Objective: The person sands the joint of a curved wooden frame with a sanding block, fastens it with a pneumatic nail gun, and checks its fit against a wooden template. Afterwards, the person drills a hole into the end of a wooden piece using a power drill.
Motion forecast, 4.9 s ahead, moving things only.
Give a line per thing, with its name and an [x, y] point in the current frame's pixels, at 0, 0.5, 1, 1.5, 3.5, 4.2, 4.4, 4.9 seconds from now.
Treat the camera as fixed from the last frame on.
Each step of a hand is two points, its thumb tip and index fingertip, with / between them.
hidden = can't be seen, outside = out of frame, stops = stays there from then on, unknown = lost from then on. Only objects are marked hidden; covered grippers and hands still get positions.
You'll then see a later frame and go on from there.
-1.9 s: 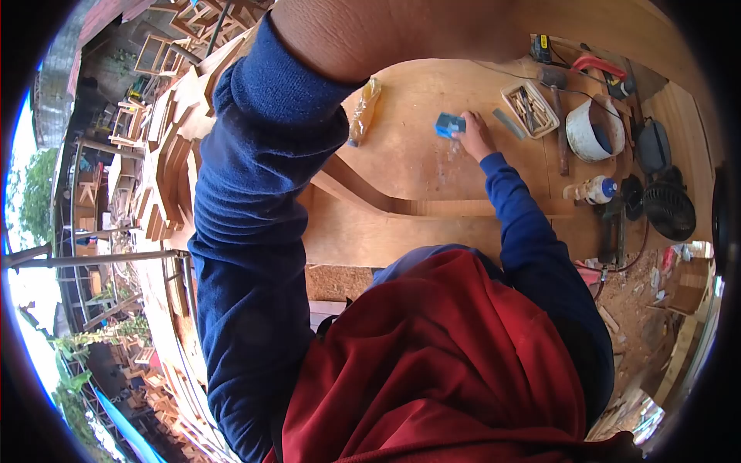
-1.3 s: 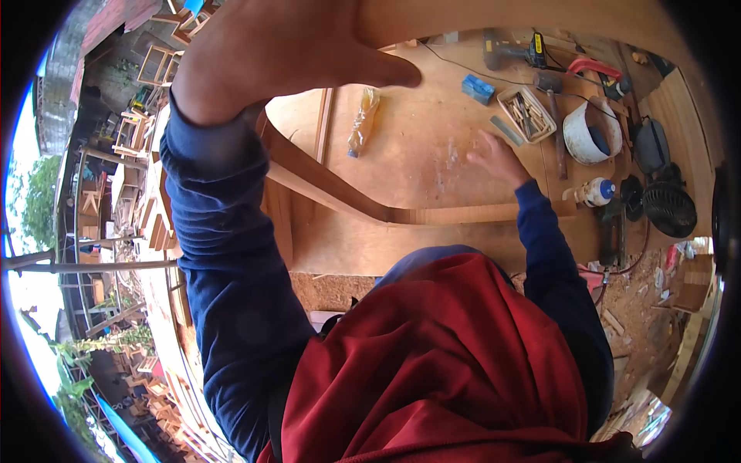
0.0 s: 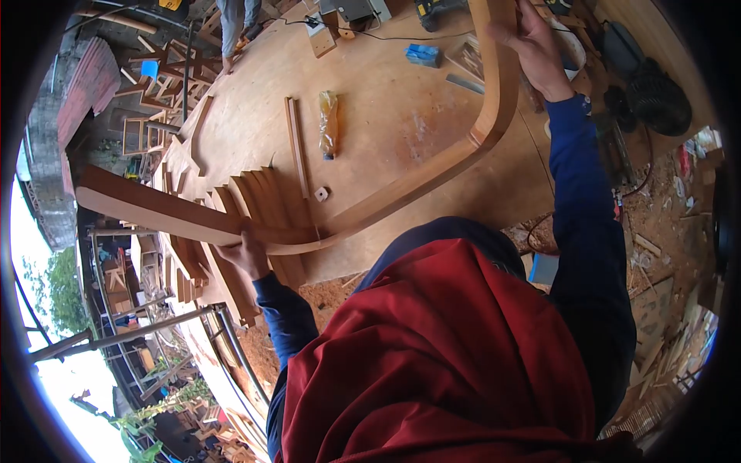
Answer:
U-shaped curved wooden frame: [403, 191] [472, 121] [486, 73] [422, 74] hidden [420, 121] [424, 123] [442, 117]
left hand: [244, 222]/[222, 221] [331, 209]/[326, 208] [403, 178]/[415, 176] [314, 209]/[292, 182] unknown

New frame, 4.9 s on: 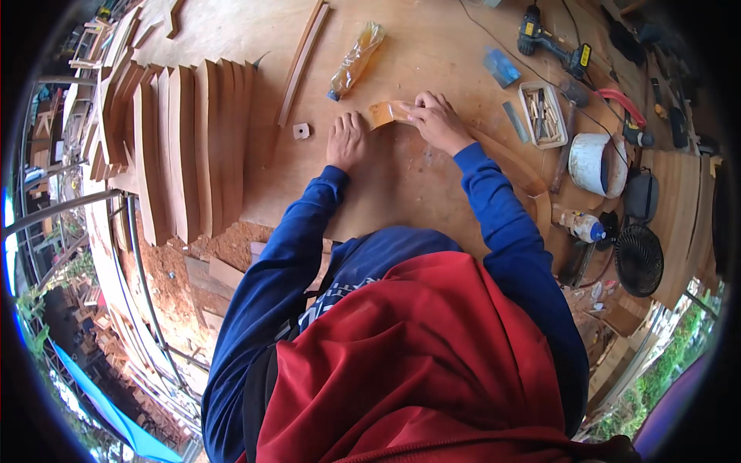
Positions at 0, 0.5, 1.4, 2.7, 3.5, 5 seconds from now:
U-shaped curved wooden frame: [484, 144] [478, 139] [473, 135] [494, 152] [469, 138] [425, 141]
small blue box: [501, 67] [501, 67] [380, 102] [439, 58] [433, 64] [433, 64]
teal pneumatic nail gun: [582, 261] [582, 261] [582, 261] [582, 261] [583, 248] [387, 93]
right hand: [415, 117]/[405, 104] [409, 116]/[402, 105] [385, 110]/[383, 88] [437, 78]/[460, 52] [576, 251]/[592, 249] [372, 98]/[376, 93]

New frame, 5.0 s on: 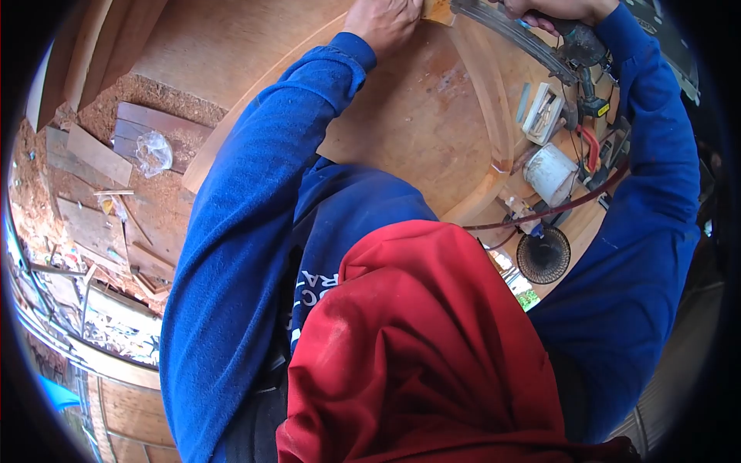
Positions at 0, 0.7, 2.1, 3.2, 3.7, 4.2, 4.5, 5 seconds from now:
U-shaped curved wooden frame: [487, 81] [482, 82] [486, 85] [495, 71] [492, 77] [497, 77] [514, 107] [504, 95]
teal pneumatic nail gun: [556, 44] [548, 45] [553, 54] [520, 117] [524, 116] [525, 109] [543, 84] [548, 39]
right hand: [512, 13]/[522, 16] [508, 12]/[521, 18] [496, 15]/[500, 17] [534, 117]/[521, 108] [531, 146]/[536, 120] [523, 117]/[514, 104] [537, 112]/[542, 90] [537, 28]/[534, 22]

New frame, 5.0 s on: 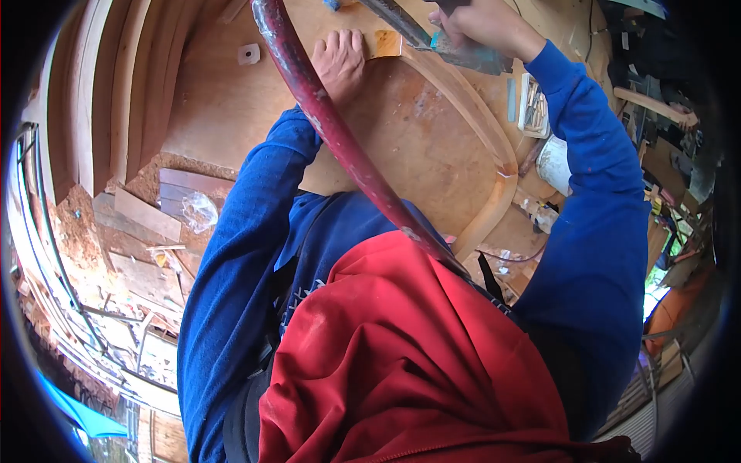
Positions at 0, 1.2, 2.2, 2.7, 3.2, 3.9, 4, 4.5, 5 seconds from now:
teal pneumatic nail gun: [446, 35] [442, 40] [440, 44] [434, 37] [443, 53] [441, 59] [443, 60] [446, 61] [455, 56]
right hand: [449, 27]/[446, 23] [436, 24]/[430, 16] [428, 21]/[424, 17] [421, 17]/[420, 17] [435, 25]/[439, 13] [434, 28]/[439, 24] [435, 29]/[439, 25] [427, 25]/[435, 17] [441, 36]/[447, 19]

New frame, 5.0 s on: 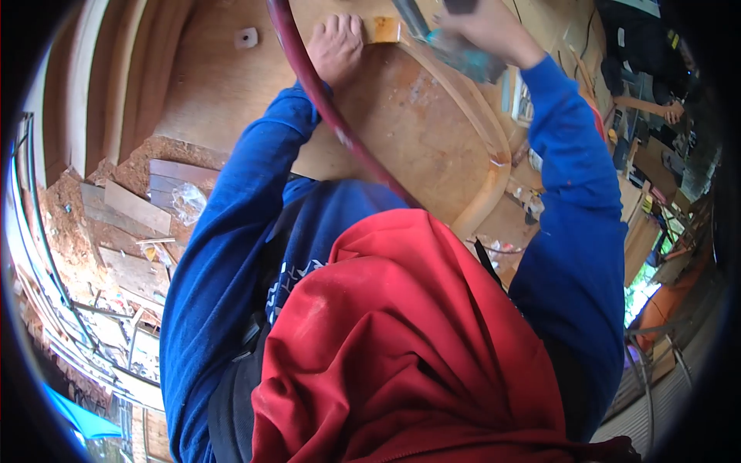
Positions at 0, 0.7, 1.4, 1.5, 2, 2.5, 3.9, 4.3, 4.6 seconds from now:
U-shaped curved wooden frame: [465, 93] [450, 78] stops
teal pneumatic nail gun: [454, 41] [482, 33] [478, 35] [472, 28] [455, 21] [453, 20] [463, 36] [492, 157] [498, 257]
left hand: [356, 42]/[351, 19] outside outside outside outside outside outside [345, 45]/outside [332, 83]/[324, 34]
right hand: [441, 20]/[446, 6] [507, 53]/[512, 50] [437, 3]/[457, 14] outside/[452, 9] outside/[435, 1] outside outside/[415, 8] [472, 168]/[472, 159] [490, 259]/[491, 254]

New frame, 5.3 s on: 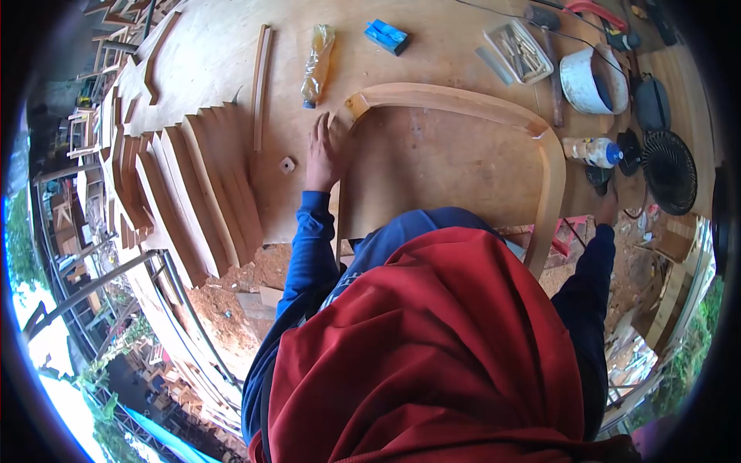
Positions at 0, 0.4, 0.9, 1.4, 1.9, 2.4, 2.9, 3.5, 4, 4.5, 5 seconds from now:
U-shaped curved wooden frame: [454, 101] [454, 101] [454, 101] [456, 100] [459, 101] [477, 97] [463, 100] [464, 102] [395, 25] [332, 44] [335, 101]
small blue box: [387, 37] [387, 37] [375, 31] [374, 135] [380, 157] [363, 123] [407, 14] [407, 14] [407, 14] hidden hidden
left hand: [353, 142]/[325, 114] [349, 143]/[326, 126] [349, 144]/[324, 125] [349, 143]/[323, 126] [351, 145]/[326, 128] [346, 140]/[322, 124] [348, 153]/[316, 130] [343, 260]/[325, 248] [294, 269]/[286, 261] [277, 206]/[265, 198] [279, 207]/[269, 201]
right hand: [596, 191]/[611, 175] [562, 209]/[568, 193] [367, 37]/[366, 29] [376, 128]/[371, 119] [382, 157]/[379, 149] [388, 110]/[373, 117] [476, 103]/[503, 77] [531, 250]/[529, 248] [524, 264]/[529, 254] [514, 205]/[527, 187] [572, 382]/[687, 349]

